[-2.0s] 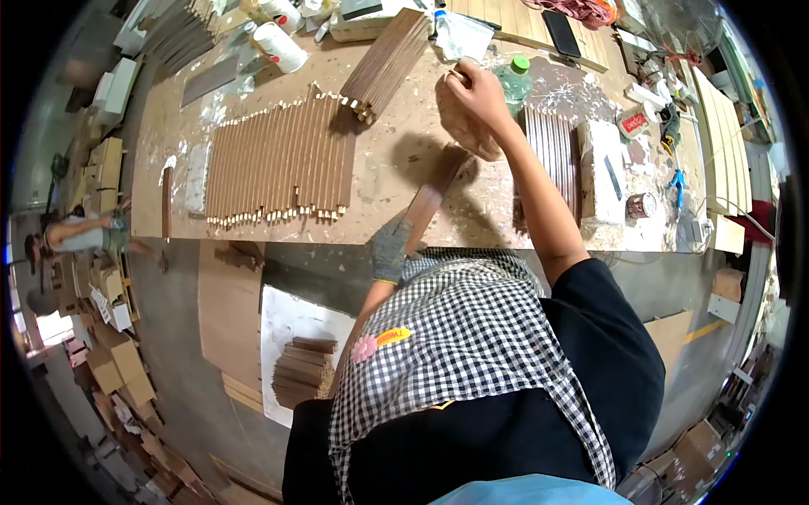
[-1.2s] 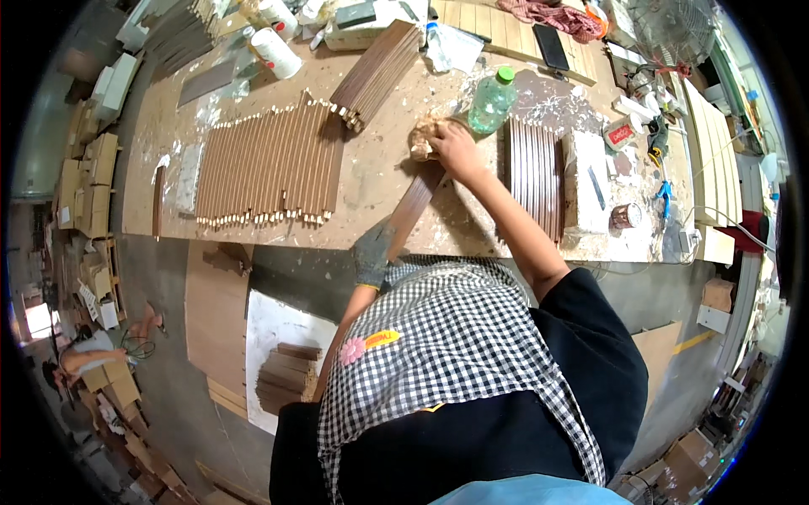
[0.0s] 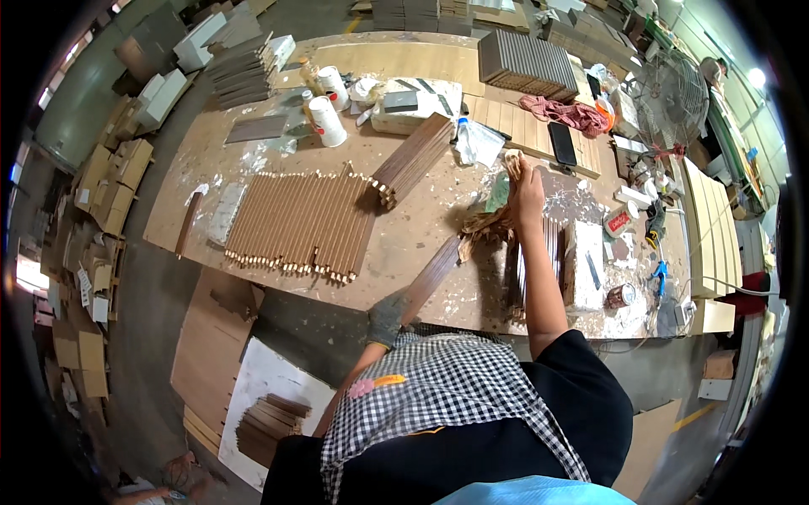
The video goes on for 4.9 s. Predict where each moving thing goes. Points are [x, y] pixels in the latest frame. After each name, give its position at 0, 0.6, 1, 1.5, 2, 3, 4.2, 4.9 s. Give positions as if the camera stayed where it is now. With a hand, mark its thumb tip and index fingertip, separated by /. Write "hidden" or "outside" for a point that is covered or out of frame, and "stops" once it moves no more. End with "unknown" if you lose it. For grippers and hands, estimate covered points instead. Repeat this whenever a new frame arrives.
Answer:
brown wooden slat with dowel ends: [429, 278] [429, 279] [423, 287] [413, 274] stops
stained tan rag: [490, 220] [521, 221] [494, 228] [455, 228] [455, 233] [459, 235] [464, 230] [467, 231]
green plastic bottle: [501, 191] [557, 171] [498, 186] [469, 191] stops
right hand: [515, 176]/[522, 159] [582, 192]/[571, 180] [535, 169]/[537, 156] [478, 185]/[475, 170] [430, 263]/[425, 239] [436, 262]/[434, 248] [439, 246]/[440, 236] [436, 249]/[440, 245]

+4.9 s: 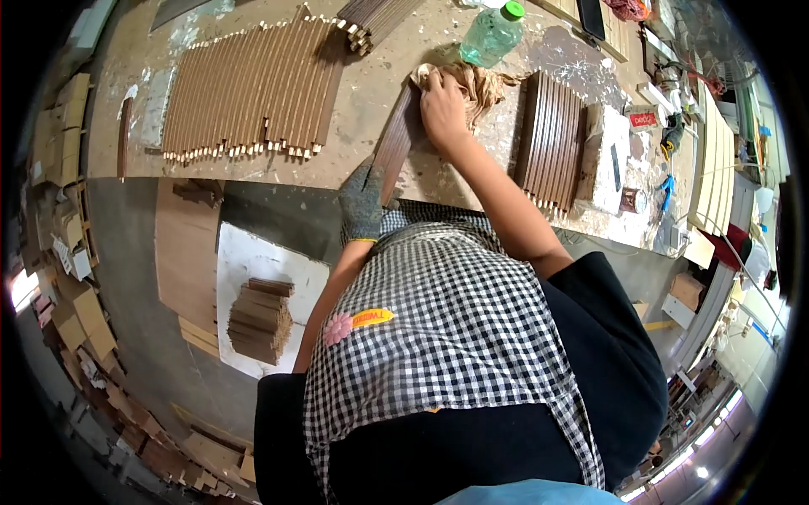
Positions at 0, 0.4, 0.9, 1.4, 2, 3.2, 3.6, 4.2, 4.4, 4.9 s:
brown wooden slat with dowel ends: [397, 139] [396, 137] [396, 129] [369, 136] [359, 137] [373, 135] stops
stained tan rag: [473, 88] [462, 101] [455, 114] [485, 120] stops
small gray sanding block: hidden hidden hidden hidden [623, 109] [421, 91] [424, 92] [424, 88] [420, 86] [404, 78]
left hand: [379, 170]/[377, 167] [376, 168]/[372, 161] [374, 163]/[368, 157] [344, 165]/[348, 165] [338, 170]/[336, 164] [349, 179]/[336, 165] stops
right hand: [425, 104]/[430, 99] [424, 136]/[426, 121] [426, 167]/[411, 151] [611, 126]/[617, 117] [614, 119]/[619, 108] [433, 100]/[425, 80] [433, 95]/[429, 81] [430, 95]/[433, 84] [425, 94]/[427, 82] [418, 84]/[415, 67]

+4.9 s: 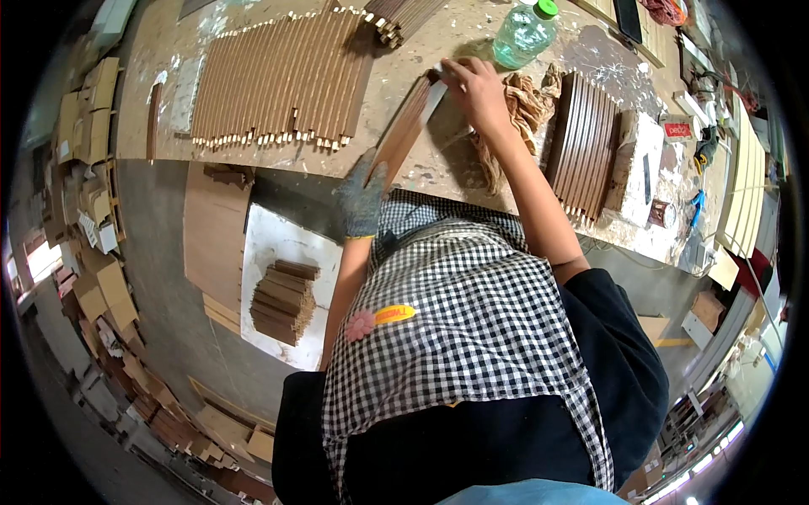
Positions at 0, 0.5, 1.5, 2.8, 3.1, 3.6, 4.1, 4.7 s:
brown wooden slat with dowel ends: [404, 129] [404, 137] [400, 127] [405, 110] [403, 115] [429, 106] [418, 123] [422, 110]
stained tan rag: [523, 114] [523, 114] [523, 114] [523, 114] [523, 114] [415, 195] [459, 77] [411, 183]
small gray sanding block: [437, 72] [419, 90] [350, 191] [661, 164] hidden hidden hidden hidden
left hand: [381, 168]/[370, 155] [388, 169]/[375, 155] [378, 185]/[369, 166] [374, 157]/[373, 149] [373, 159]/[375, 154] [416, 158]/[406, 135] [406, 168]/[399, 153] [400, 157]/[395, 140]
right hand: [452, 80]/[448, 61] [435, 108]/[422, 85] [372, 202]/[353, 183] [661, 158]/[671, 159] [549, 104]/[564, 86] [410, 162]/[385, 152] [459, 42]/[458, 34] [389, 169]/[366, 158]

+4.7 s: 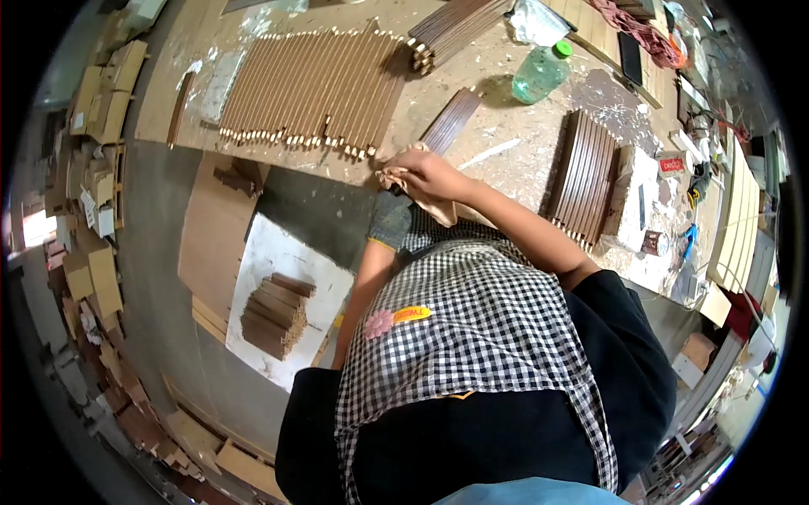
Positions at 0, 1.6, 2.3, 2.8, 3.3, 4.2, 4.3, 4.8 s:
brown wooden slat with dowel ends: [440, 134] [447, 140] [434, 139] [436, 138] [429, 140] [447, 182] [445, 181] [391, 124]
stained tan rag: [427, 196] [427, 191] [416, 166] [423, 183] [407, 188] [465, 157] [482, 148] [520, 162]
left hand: [415, 175]/[412, 159] [424, 199]/[433, 210] [412, 192]/[418, 170] [424, 182]/[426, 166] [406, 174]/[417, 155] [415, 235]/[428, 217] [410, 238]/[422, 220] [351, 216]/[380, 197]
right hand: [406, 183]/[386, 171] [424, 189]/[417, 178] [419, 175]/[410, 163] [430, 180]/[409, 162] [423, 190]/[397, 178] [451, 145]/[454, 145] [464, 132]/[469, 140] [535, 126]/[530, 143]

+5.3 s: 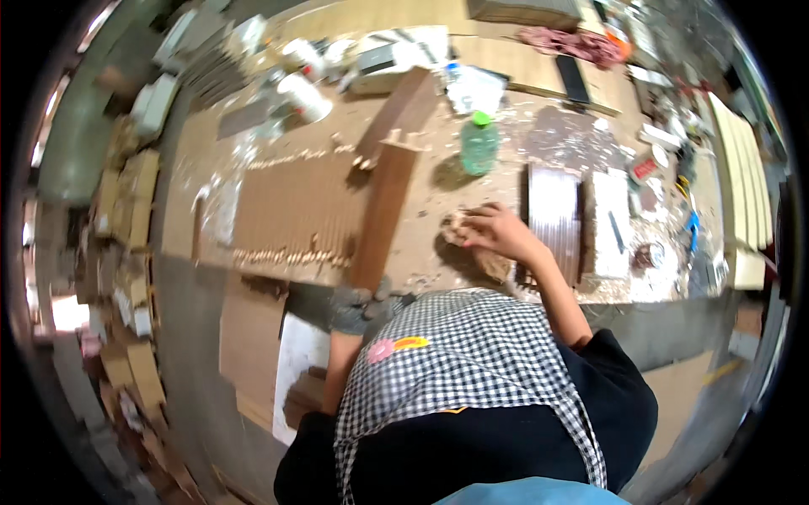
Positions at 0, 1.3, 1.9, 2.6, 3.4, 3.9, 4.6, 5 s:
brown wooden slat with dowel ends: [383, 217] [393, 253] [398, 247] [397, 248] [396, 251] [386, 247] [397, 239] [407, 249]
stained tan rag: [478, 244] [460, 256] [460, 256] [460, 256] [460, 256] [460, 256] [457, 236] [430, 240]
small gray sanding block: hidden [429, 203] [426, 194] [426, 193] [436, 194] [533, 176] [636, 204] [636, 204]
left hand: [361, 295]/[380, 286] [388, 313]/[392, 310] [389, 310]/[393, 308] [391, 309]/[395, 308] [390, 312]/[393, 313] [388, 316]/[389, 317] [402, 287]/[404, 285] [415, 289]/[415, 285]
right hand: [470, 238]/[469, 223] [433, 214]/[436, 188] [430, 206]/[435, 180] [429, 206]/[431, 180] [435, 207]/[440, 183] [533, 184]/[543, 163] [461, 244]/[463, 217] [430, 236]/[416, 221]

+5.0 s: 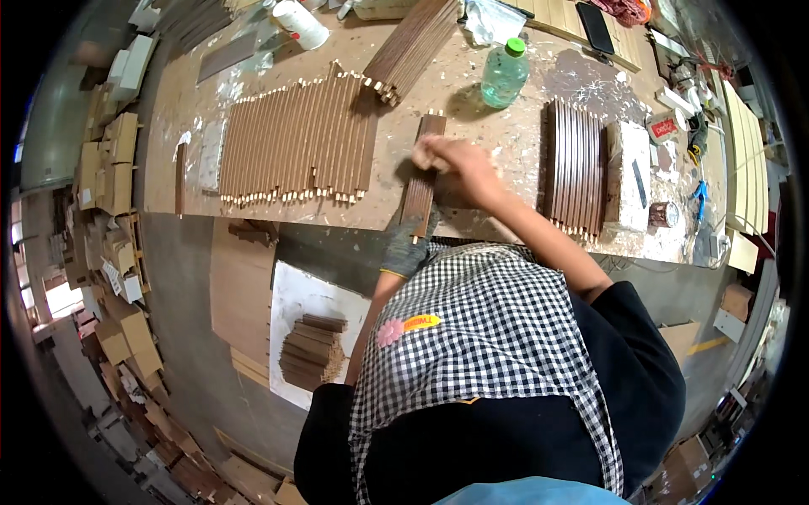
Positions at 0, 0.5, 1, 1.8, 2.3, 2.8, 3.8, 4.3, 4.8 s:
brown wooden slat with dowel ends: [421, 179] [433, 179] [428, 179] [493, 171] [531, 182] [396, 19] [378, 57] stops
stained tan rag: [442, 170] [459, 147] [462, 141] [509, 132] [583, 135] [462, 171] [465, 188] stops
left hand: [428, 223]/[427, 218] [435, 218]/[435, 204] [433, 225]/[429, 206] [442, 231]/[440, 199] [477, 233]/[477, 193] [392, 68]/[355, 42] [367, 114]/[328, 85] [357, 209]/[342, 193] [367, 206]/[356, 191]
right hand: [447, 166]/[432, 148] [455, 147]/[444, 129] [459, 132]/[446, 123] [557, 117]/[519, 112] [603, 122]/[587, 117] [474, 161]/[480, 144] [619, 38]/[638, 38] [615, 29]/[637, 25] [634, 60]/[638, 50]

